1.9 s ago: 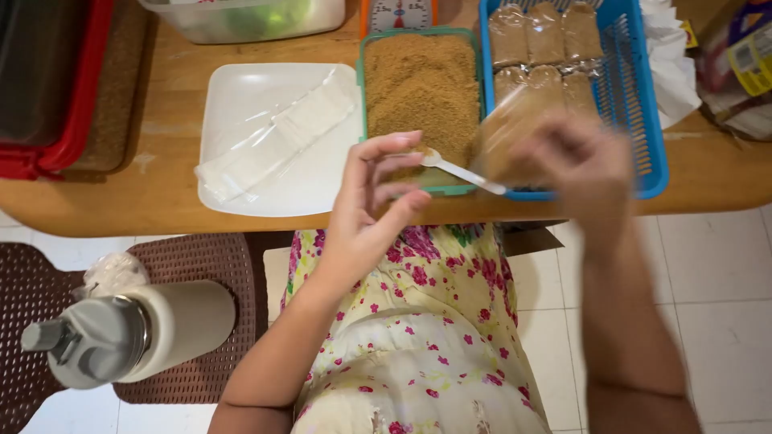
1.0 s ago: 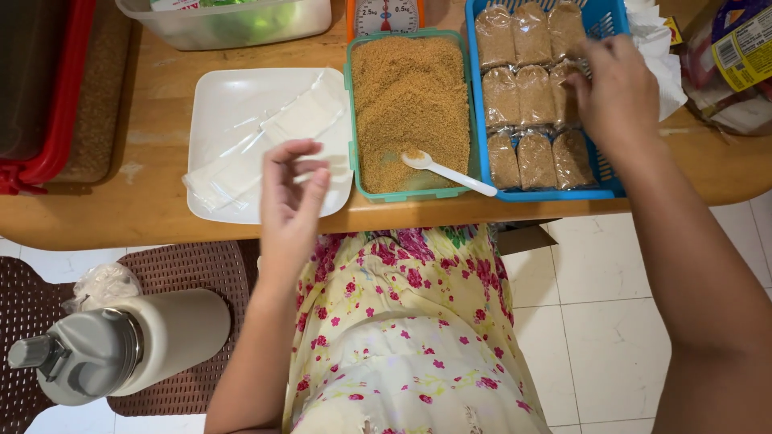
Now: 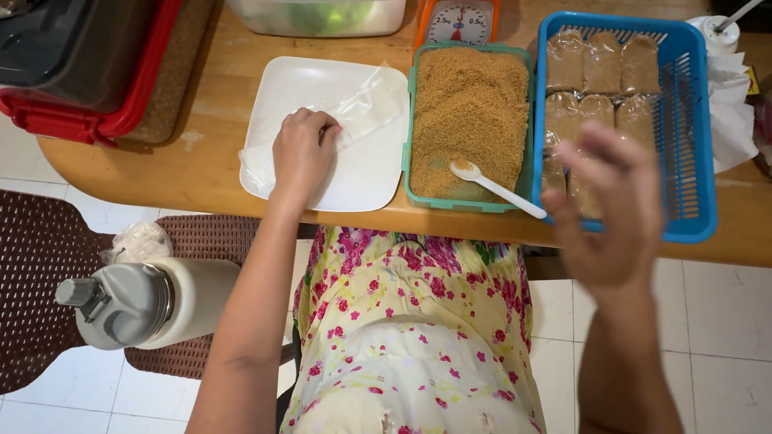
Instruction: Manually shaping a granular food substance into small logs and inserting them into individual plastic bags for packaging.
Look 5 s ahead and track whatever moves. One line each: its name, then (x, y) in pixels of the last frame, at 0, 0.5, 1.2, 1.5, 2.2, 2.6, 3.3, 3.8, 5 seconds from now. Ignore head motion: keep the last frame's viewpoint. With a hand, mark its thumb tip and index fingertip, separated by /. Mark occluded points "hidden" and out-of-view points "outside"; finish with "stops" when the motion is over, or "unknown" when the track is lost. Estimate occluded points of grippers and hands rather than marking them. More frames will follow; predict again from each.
small clear plastic bag: (335, 125) (313, 112) (191, 64) (262, 103) (385, 207) (404, 215) (423, 233) (418, 242) (428, 228)
left hand: (333, 128)/(335, 132) (314, 103)/(312, 106) (193, 45)/(206, 45) (261, 87)/(273, 94) (404, 203)/(397, 184) (409, 202)/(407, 198) (421, 230)/(419, 215) (422, 228)/(423, 225) (418, 242)/(417, 223)
right hand: (552, 187)/(563, 150) (338, 209)/(338, 168) (310, 169)/(315, 118) (326, 172)/(340, 136) (409, 191)/(396, 173) (423, 188)/(420, 183) (448, 205)/(437, 193) (433, 223)/(423, 207) (467, 197)/(471, 152)

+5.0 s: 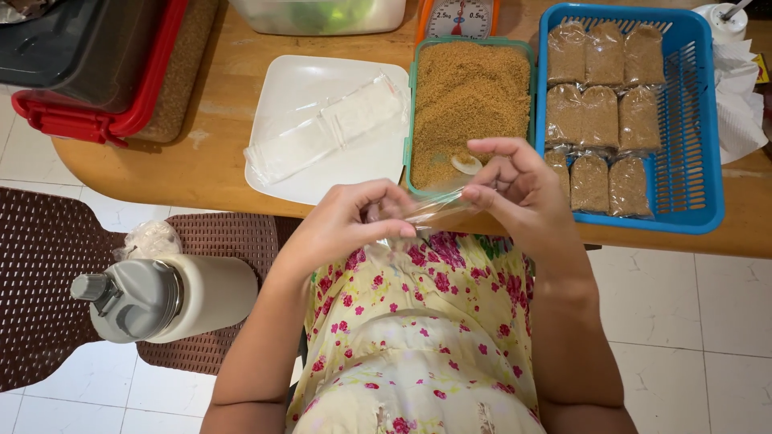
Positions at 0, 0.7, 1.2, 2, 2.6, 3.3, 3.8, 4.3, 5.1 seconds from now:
small clear plastic bag: (422, 217) (416, 193) (424, 166) (417, 166) (424, 164) (431, 163) (425, 161) (425, 164) (435, 164)
left hand: (419, 236)/(418, 218) (384, 179)/(362, 117) (443, 177)/(424, 161) (437, 170)/(408, 164) (418, 156)/(409, 163) (432, 167)/(421, 149) (436, 166)/(419, 162) (429, 159)/(415, 163) (429, 157)/(426, 155)
right hand: (466, 191)/(470, 146) (467, 167)/(464, 178) (458, 141)/(428, 149) (433, 165)/(435, 159) (439, 162)/(448, 158) (443, 161)/(440, 148) (438, 170)/(461, 121) (440, 166)/(451, 153) (454, 161)/(462, 151)

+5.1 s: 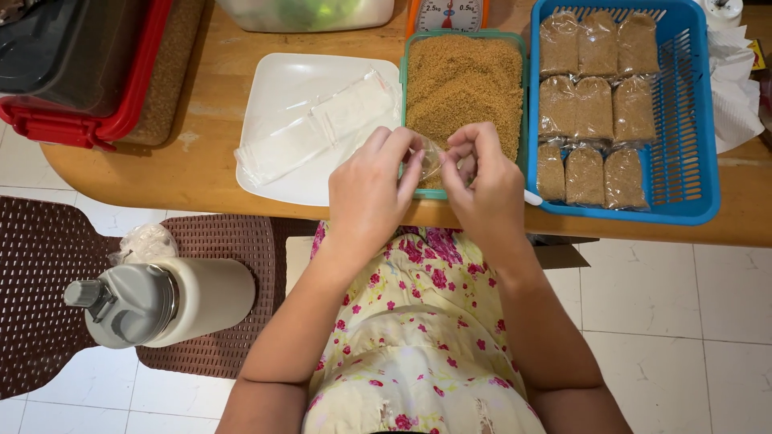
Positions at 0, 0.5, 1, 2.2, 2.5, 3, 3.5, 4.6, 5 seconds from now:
small clear plastic bag: (427, 160) (426, 145) (423, 139) (427, 143) (428, 145) (428, 144) (429, 140) (438, 150) (441, 149)
white plastic spoon: (530, 197) (530, 197) (490, 175) (518, 160) (533, 166) (482, 174) (475, 168) (498, 161) (478, 153)
left hand: (420, 154)/(417, 152) (424, 137)/(418, 137) (420, 131)/(417, 129) (422, 135)/(420, 138) (425, 135)/(422, 140) (423, 133)/(419, 136) (428, 132)/(424, 130) (448, 138)/(441, 142) (448, 138)/(440, 142)
right hand: (447, 157)/(454, 146) (495, 172)/(521, 155) (508, 194)/(510, 187) (535, 165)/(530, 171) (546, 165)/(540, 167) (496, 177)/(488, 169) (483, 175)/(483, 167) (512, 171)/(511, 158) (477, 159)/(477, 148)

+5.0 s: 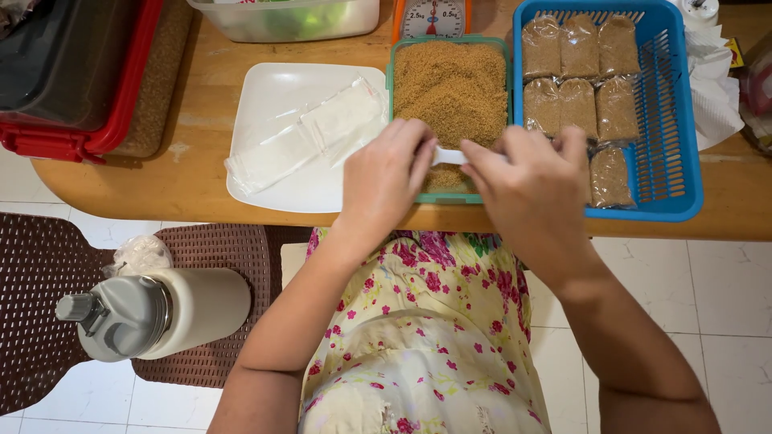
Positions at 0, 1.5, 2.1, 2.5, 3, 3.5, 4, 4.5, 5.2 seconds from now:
small clear plastic bag: (427, 153) (411, 142) (417, 149) (416, 151) (409, 147) (415, 140) (413, 140) (415, 143) (417, 150)
white plastic spoon: (458, 157) (448, 177) (483, 163) (477, 154) (441, 144) (509, 158) (461, 156) (449, 180) (490, 163)
left hand: (433, 143)/(426, 146) (408, 133)/(404, 136) (415, 134)/(413, 136) (420, 137)/(419, 139) (409, 129)/(405, 131) (407, 124)/(400, 131) (404, 127)/(400, 131) (407, 130)/(403, 133) (416, 133)/(412, 137)
right hand: (463, 163)/(462, 152) (454, 178)/(455, 172) (502, 170)/(501, 159) (496, 160)/(497, 152) (451, 119)/(441, 144) (517, 143)/(529, 163) (459, 156)/(468, 153) (456, 183)/(458, 177) (507, 169)/(507, 159)

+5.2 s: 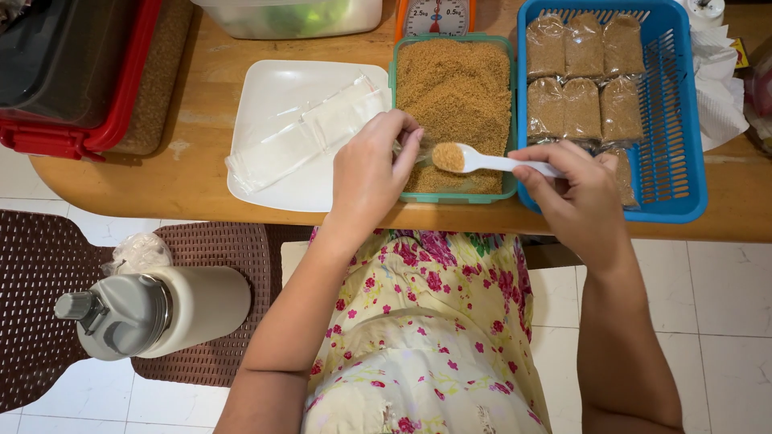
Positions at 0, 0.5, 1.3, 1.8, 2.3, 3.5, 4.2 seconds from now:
white plastic spoon: (493, 163) (464, 151) (505, 156) (471, 177) (449, 172) (469, 151) (448, 135)
left hand: (419, 132)/(415, 136) (424, 136)/(419, 141) (404, 126)/(400, 132) (408, 128)/(403, 133) (407, 130)/(403, 133) (420, 137)/(415, 140) (409, 126)/(405, 129)
right hand: (510, 169)/(511, 159) (475, 157)/(475, 146) (555, 139)/(531, 171) (481, 176)/(482, 170) (458, 174)/(460, 168) (487, 153)/(489, 152) (467, 107)/(460, 140)

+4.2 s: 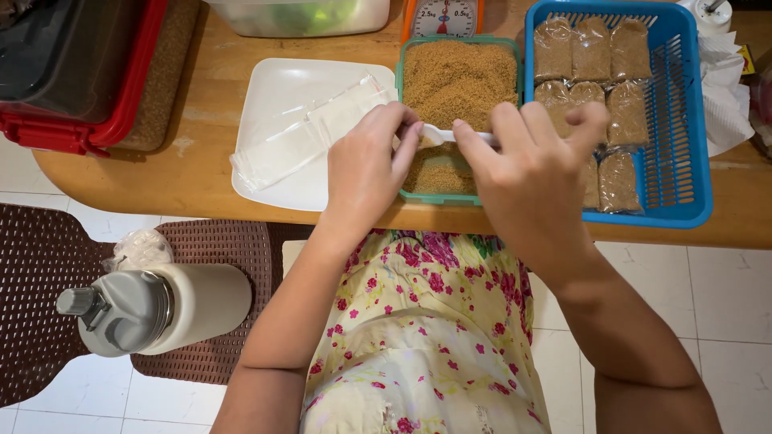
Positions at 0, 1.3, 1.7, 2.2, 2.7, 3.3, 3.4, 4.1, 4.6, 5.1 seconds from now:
white plastic spoon: (457, 136) (451, 164) (491, 163) (468, 150) (477, 127) (464, 172) (453, 167) (459, 158) (504, 153) (451, 145)
right hand: (477, 108)/(469, 141) (460, 168)/(463, 162) (509, 171)/(510, 161) (477, 152)/(480, 150) (501, 110)/(502, 134) (471, 171)/(483, 171) (462, 164)/(474, 166) (472, 164)/(473, 156) (526, 161)/(524, 153) (452, 143)/(455, 141)

